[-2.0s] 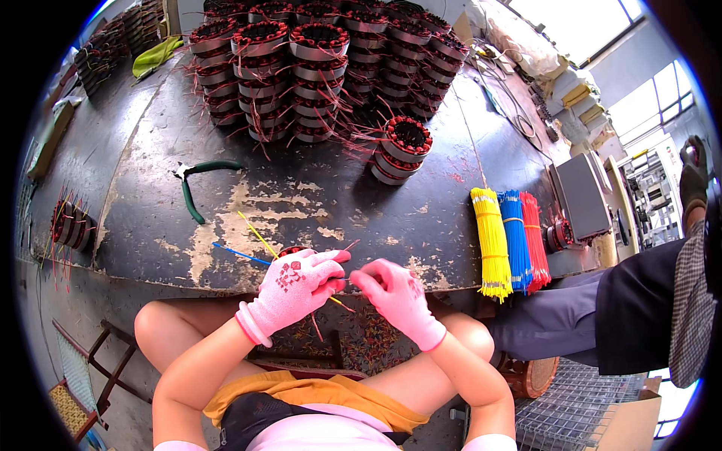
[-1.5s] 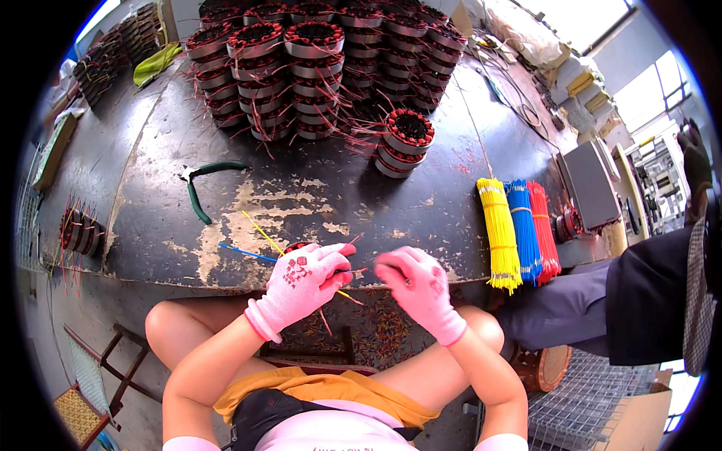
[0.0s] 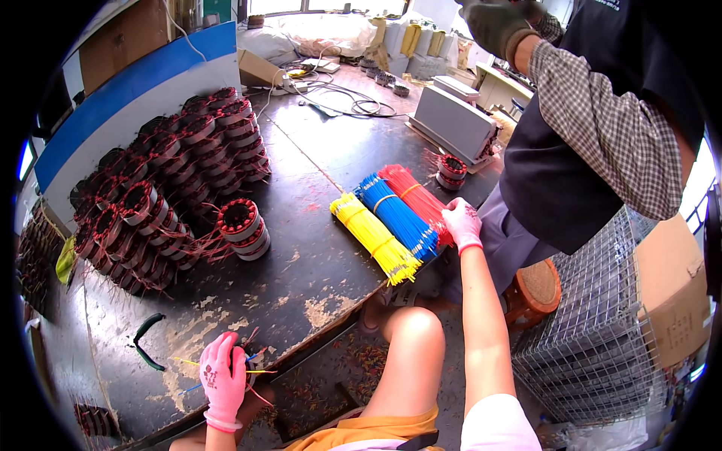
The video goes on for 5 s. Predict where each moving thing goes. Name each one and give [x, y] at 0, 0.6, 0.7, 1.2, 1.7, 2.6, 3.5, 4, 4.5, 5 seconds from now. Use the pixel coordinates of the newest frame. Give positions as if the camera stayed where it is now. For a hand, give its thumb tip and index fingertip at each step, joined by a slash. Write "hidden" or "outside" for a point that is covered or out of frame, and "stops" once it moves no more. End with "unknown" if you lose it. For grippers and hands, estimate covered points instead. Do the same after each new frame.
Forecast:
red-wound motor stator with colored leads: [238, 363] [236, 366] [235, 366] [233, 368] hidden hidden [209, 363] hidden hidden hidden
red lead wire: hidden hidden hidden hidden hidden hidden [183, 367] [226, 370] [215, 370] [207, 380]
left hand: [238, 353]/[233, 339] [258, 345]/[248, 332] stops
right hand: [443, 208]/[448, 209] [465, 196]/[466, 196] [462, 195]/[464, 194] [457, 192]/[461, 188] [463, 201]/[463, 199] [449, 198]/[452, 194] [287, 369]/[283, 359] [255, 346]/[256, 343] [271, 347]/[265, 340] [261, 344]/[255, 338]

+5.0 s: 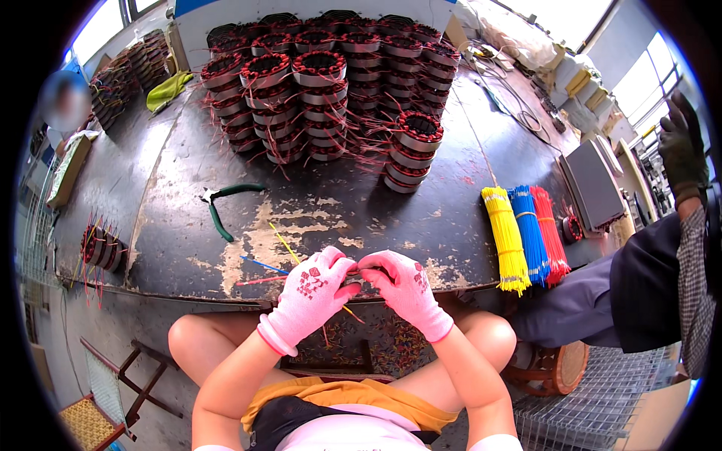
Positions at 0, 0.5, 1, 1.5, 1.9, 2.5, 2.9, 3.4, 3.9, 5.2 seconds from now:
red lead wire: [282, 278] [286, 280] [288, 274] [286, 273] [287, 272] [287, 272] [285, 272] [285, 273] [287, 271] [264, 272]
left hand: [354, 286]/[350, 268] [357, 284]/[355, 276] [356, 284]/[356, 278] [358, 285]/[357, 278] [358, 285]/[356, 279] [358, 285]/[357, 279] [356, 284]/[358, 278] [356, 284]/[357, 279] [358, 287]/[358, 281] [334, 286]/[333, 282]
right hand: [367, 274]/[364, 265] [366, 267]/[366, 261] [370, 282]/[365, 266] [372, 288]/[371, 272] [375, 272]/[378, 258] [368, 282]/[374, 273] [371, 273]/[370, 258] [375, 290]/[372, 273] [373, 291]/[375, 278] [345, 289]/[357, 283]

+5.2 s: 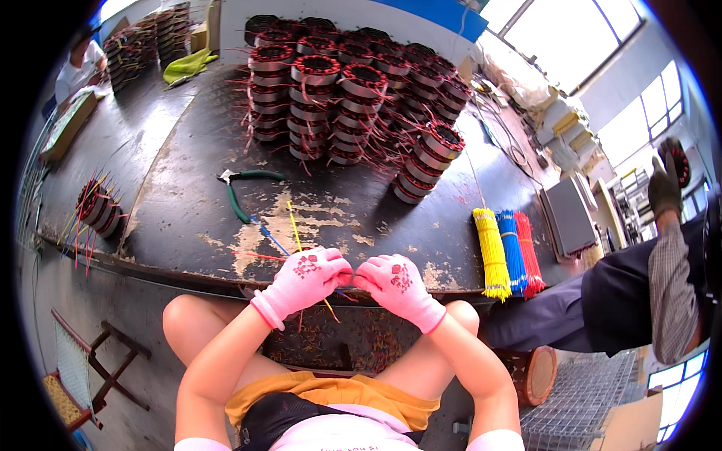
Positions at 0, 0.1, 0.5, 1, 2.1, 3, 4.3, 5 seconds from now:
red-wound motor stator with colored leads: hidden hidden hidden [304, 251] [302, 252] hidden [322, 271] [327, 270]
red lead wire: [276, 258] [274, 258] [275, 255] [277, 256] [274, 255] [282, 252] [334, 263] [342, 255]
green-handled wire cutters: [238, 184] [238, 184] [238, 184] [238, 184] [238, 184] [238, 184] [238, 184] [291, 157]
left hand: [344, 278]/[343, 275] [339, 275]/[338, 271] [341, 273]/[338, 270] [341, 277]/[341, 271] [340, 274]/[340, 269] [356, 271]/[346, 265] [308, 296]/[343, 249] [328, 295]/[335, 244]
right hand: [354, 282]/[363, 278] [380, 273]/[385, 273] [353, 281]/[360, 268] [359, 273]/[362, 260] [363, 270]/[357, 267] [367, 270]/[376, 272] [282, 199]/[310, 178] [309, 165]/[284, 183]

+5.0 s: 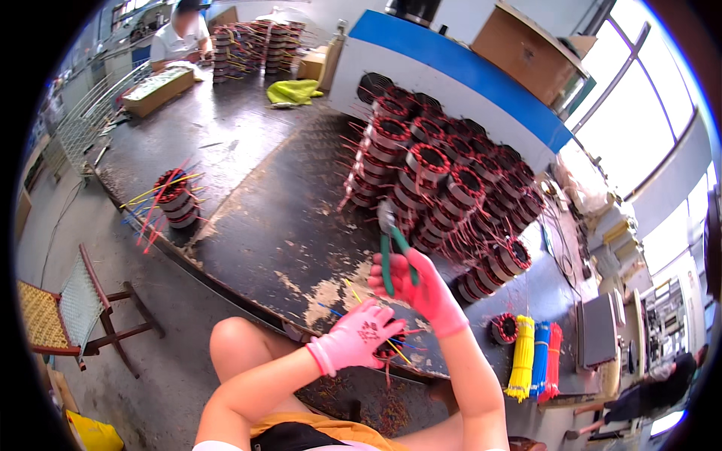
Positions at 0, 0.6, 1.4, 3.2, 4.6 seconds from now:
red-wound motor stator with colored leads: [387, 342] [382, 318] [383, 318] [381, 314] [376, 309]
red lead wire: [404, 333] [395, 316] [395, 315] [378, 315] [371, 322]
green-handled wire cutters: [393, 240] [431, 362] [427, 353] stops
left hand: [380, 362]/[402, 322] [355, 335]/[398, 301] [357, 335]/[400, 301] [370, 340]/[379, 289] [378, 332]/[360, 282]
right hand: [407, 253]/[376, 257] [426, 372]/[412, 376] [420, 358]/[409, 365] [422, 356]/[408, 366] [421, 347]/[402, 358]

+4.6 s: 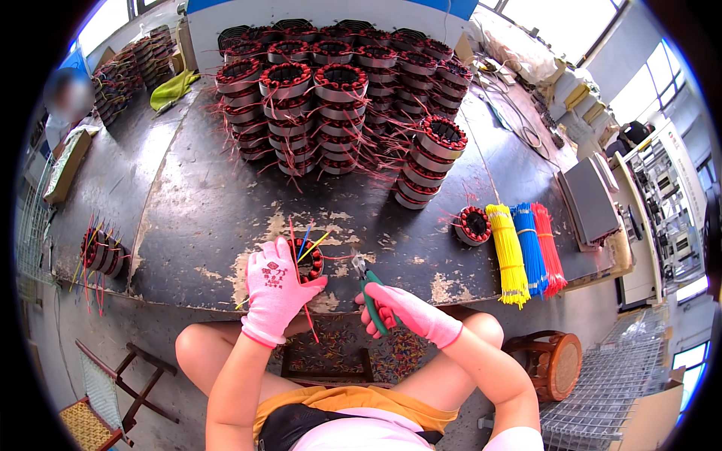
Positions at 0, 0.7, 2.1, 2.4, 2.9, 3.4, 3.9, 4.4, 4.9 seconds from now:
red-wound motor stator with colored leads: [301, 262] [205, 272] [83, 249] [87, 235] [92, 236] [88, 237] [85, 242] stops
red lead wire: [300, 278] [198, 267] [74, 266] hidden hidden hidden [77, 270] hidden hidden
green-handled wire cutters: [371, 285] [264, 238] [209, 207] stops
red-wound motor stator: [473, 225] [473, 225] [473, 225] [473, 225] [473, 225] [473, 225] [469, 224] [451, 239] [333, 282]
left hand: [321, 282]/[278, 239] [219, 296]/[192, 246] [99, 269]/[72, 229] [97, 253]/[78, 218] [101, 260]/[84, 217] [99, 246]/[78, 212] [301, 291]/[297, 264] [326, 290]/[321, 267] [353, 316]/[347, 283]
right hand: [368, 285]/[359, 302] [263, 255]/[284, 223] [358, 292]/[349, 262] [362, 290]/[352, 261] [361, 290]/[351, 261] [359, 283]/[353, 260] [459, 246]/[469, 219] [437, 270]/[445, 255] [367, 295]/[360, 269]

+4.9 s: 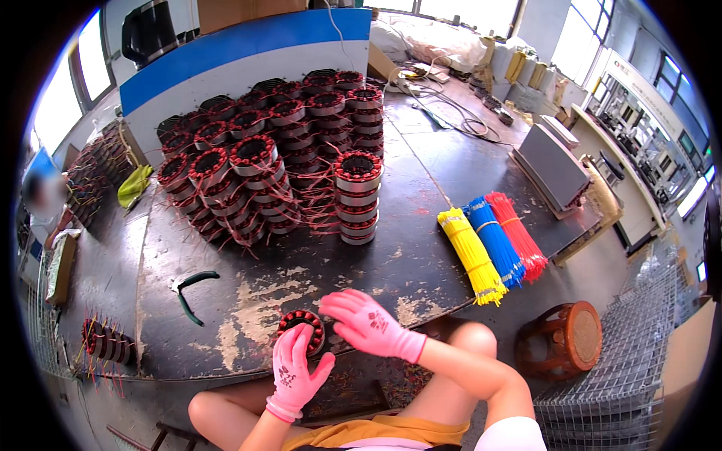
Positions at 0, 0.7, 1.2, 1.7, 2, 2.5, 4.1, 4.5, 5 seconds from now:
tan rubber band: [479, 266] [479, 266] [479, 266] [485, 273] [486, 286] [531, 374] hidden hidden hidden
left hand: [330, 357]/[311, 330] [313, 346]/[309, 327] [324, 346]/[327, 329] [439, 269]/[468, 245] [444, 267]/[470, 256] [444, 250]/[467, 243] [387, 242]/[394, 202] [334, 312]/[348, 287] [312, 357]/[301, 337]
right hand: [336, 335]/[323, 314] [469, 266]/[469, 258] [481, 262]/[480, 260] [470, 267]/[470, 262] [469, 287]/[472, 286] [529, 366]/[523, 370] [500, 418]/[491, 421] [517, 339]/[517, 327] [466, 268]/[473, 243]

